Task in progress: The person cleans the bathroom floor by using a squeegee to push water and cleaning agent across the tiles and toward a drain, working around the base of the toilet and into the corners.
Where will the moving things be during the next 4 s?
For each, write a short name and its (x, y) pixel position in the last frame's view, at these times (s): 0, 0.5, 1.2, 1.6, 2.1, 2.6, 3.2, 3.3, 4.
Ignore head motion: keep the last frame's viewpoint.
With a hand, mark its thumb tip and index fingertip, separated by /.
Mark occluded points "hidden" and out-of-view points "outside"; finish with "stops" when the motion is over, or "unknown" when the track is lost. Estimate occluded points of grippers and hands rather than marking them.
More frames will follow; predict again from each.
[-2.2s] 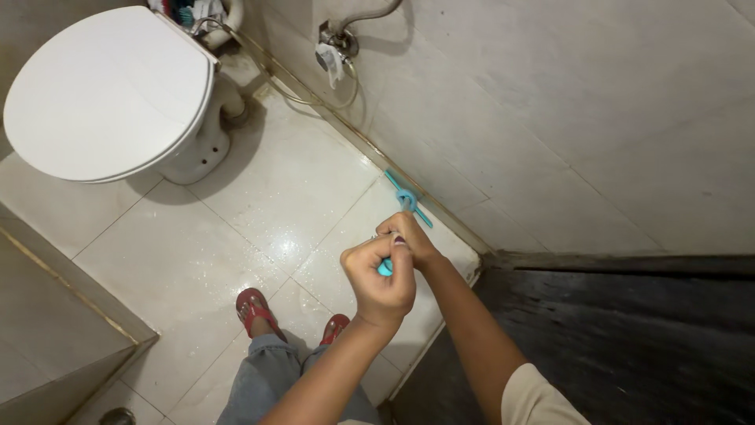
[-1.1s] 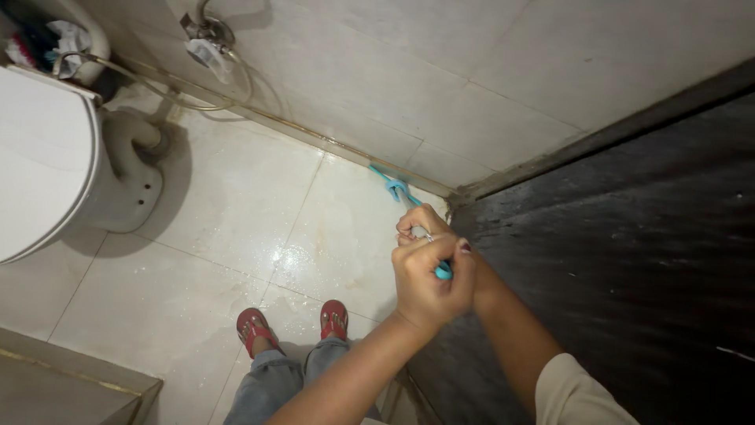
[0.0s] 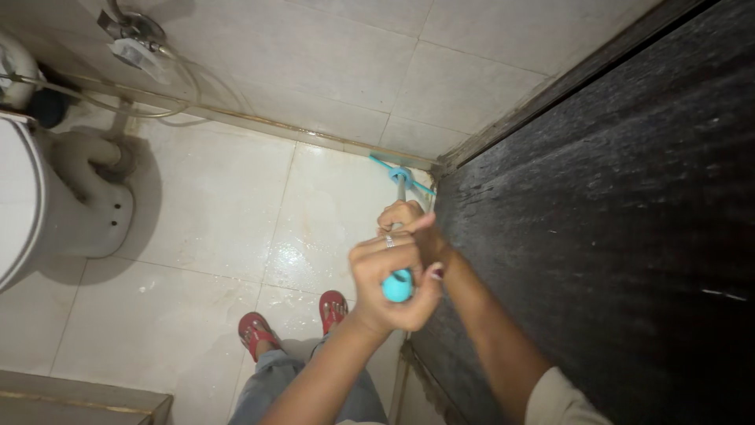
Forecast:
teal floor squeegee with grey handle: (401, 198) (360, 227) (326, 208) (284, 205) (263, 208) (299, 114) (343, 133) (342, 144) (330, 124)
left hand: (431, 272)/(413, 283) (336, 259)/(328, 281) (272, 214)/(258, 238) (208, 200)/(203, 224) (183, 191)/(187, 220) (244, 49)/(251, 84) (322, 51)/(313, 89) (321, 63)/(312, 101) (290, 52)/(288, 82)
right hand: (378, 243)/(390, 233) (336, 239)/(346, 235) (306, 216)/(320, 215) (292, 213)/(294, 200) (272, 213)/(285, 210) (305, 120)/(315, 128) (338, 137)/(354, 144) (336, 146)/(350, 157) (330, 130)/(337, 128)

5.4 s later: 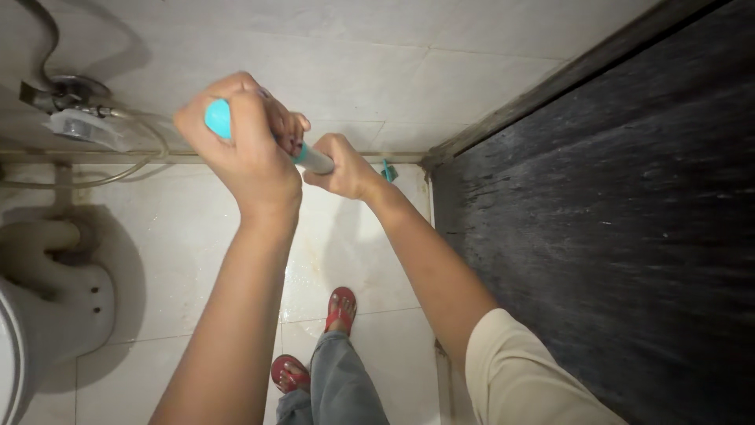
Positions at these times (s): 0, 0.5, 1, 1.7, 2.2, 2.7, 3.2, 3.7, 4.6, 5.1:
teal floor squeegee with grey handle: (319, 162) (325, 178) (334, 186) (316, 200) (316, 201) (338, 212) (372, 241) (398, 277) (381, 261) (385, 280)
small dark green scrap: (386, 174) (386, 174) (386, 174) (386, 174) (374, 177) (387, 194) (420, 250) (474, 341) (443, 256) (447, 282)
left hand: (247, 84)/(263, 135) (259, 129)/(267, 165) (258, 135)/(270, 178) (212, 163)/(236, 208) (212, 162)/(244, 210) (275, 176)/(294, 223) (417, 272)/(407, 303) (372, 305)/(373, 340) (344, 266)/(348, 300) (340, 264)/(337, 293)
right hand: (308, 178)/(315, 164) (315, 193)/(322, 186) (327, 190)/(340, 194) (318, 207)/(328, 206) (318, 207)/(328, 207) (330, 211)/(349, 217) (385, 232)/(394, 231) (375, 247)/(385, 248) (368, 238)/(378, 234) (368, 259)/(381, 253)

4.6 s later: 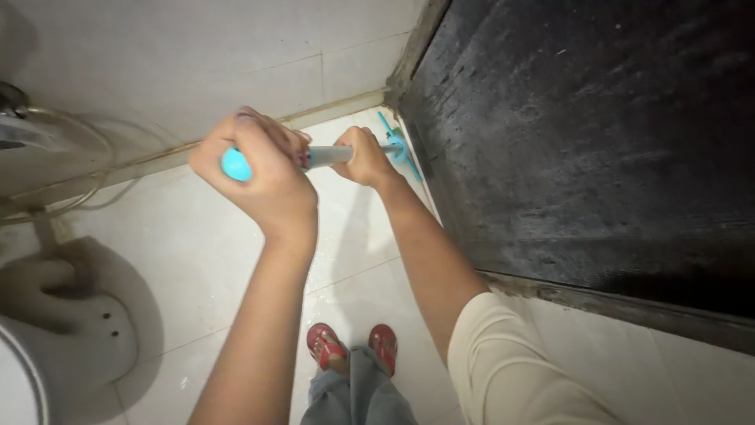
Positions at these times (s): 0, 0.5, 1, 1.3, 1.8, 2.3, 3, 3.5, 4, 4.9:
teal floor squeegee with grey handle: (334, 155) (346, 175) (375, 246) (387, 303) (406, 344) (421, 371) (363, 283) (324, 190) (267, 99) (309, 163)
small dark green scrap: (398, 133) (421, 174) (443, 217) (457, 245) (472, 288) (444, 228) (444, 228) (444, 228) (444, 228) (417, 169)
left hand: (250, 110)/(270, 150) (246, 111)/(259, 150) (296, 231)/(295, 246) (311, 319)/(321, 327) (331, 349)/(327, 348) (378, 413)/outside (235, 278)/(247, 276) (176, 117)/(188, 126) (81, 3)/(104, 15) (156, 85)/(154, 97)
right hand: (332, 160)/(341, 153) (337, 180)/(350, 172) (362, 241)/(369, 237) (373, 285)/(378, 279) (386, 322)/(392, 315) (398, 337)/(402, 334) (353, 276)/(359, 273) (322, 201)/(329, 199) (283, 129)/(297, 126) (317, 180)/(326, 176)

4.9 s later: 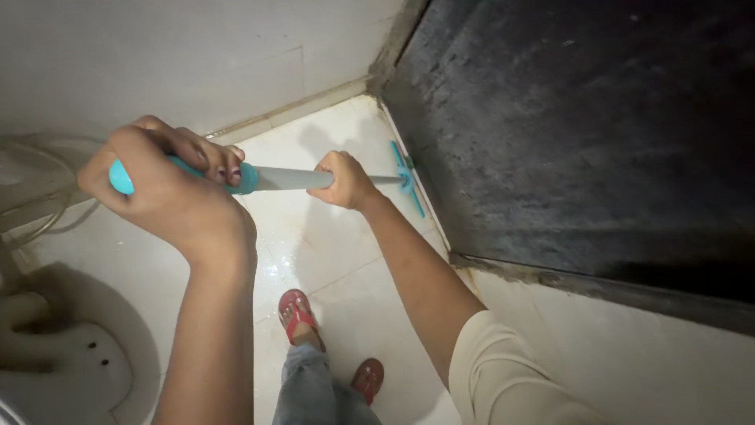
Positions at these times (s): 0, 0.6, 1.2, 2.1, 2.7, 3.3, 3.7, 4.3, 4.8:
teal floor squeegee with grey handle: (310, 179) (391, 299) (447, 324) outside outside outside outside outside outside
small dark green scrap: (408, 163) (449, 252) (460, 285) (451, 281) (451, 281) (451, 281) (451, 281) (451, 281) (483, 329)
left hand: (139, 122)/(137, 134) (306, 291)/(303, 302) (445, 319)/(451, 337) outside outside outside outside outside outside
right hand: (312, 191)/(322, 185) (371, 288)/(378, 278) (407, 303)/(416, 290) outside outside outside outside outside outside

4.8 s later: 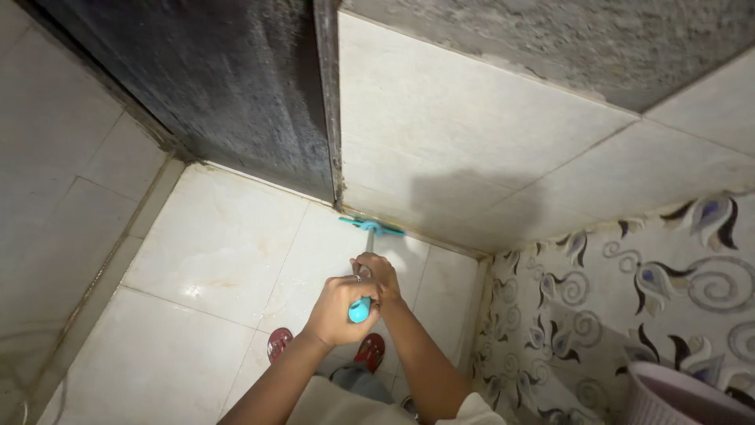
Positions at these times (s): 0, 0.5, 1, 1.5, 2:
teal floor squeegee with grey handle: (369, 248) (422, 267) (447, 273) (330, 242) (367, 256)
small dark green scrap: (363, 225) (397, 234) (446, 247) (414, 238) (414, 238)
left hand: (377, 306)/(376, 301) (446, 334)/(447, 328) (446, 328)/(447, 323) (368, 304)/(361, 301) (401, 319)/(392, 314)
right hand: (350, 265)/(358, 273) (411, 293)/(417, 286) (424, 293)/(427, 286) (333, 278)/(331, 254) (367, 283)/(365, 263)

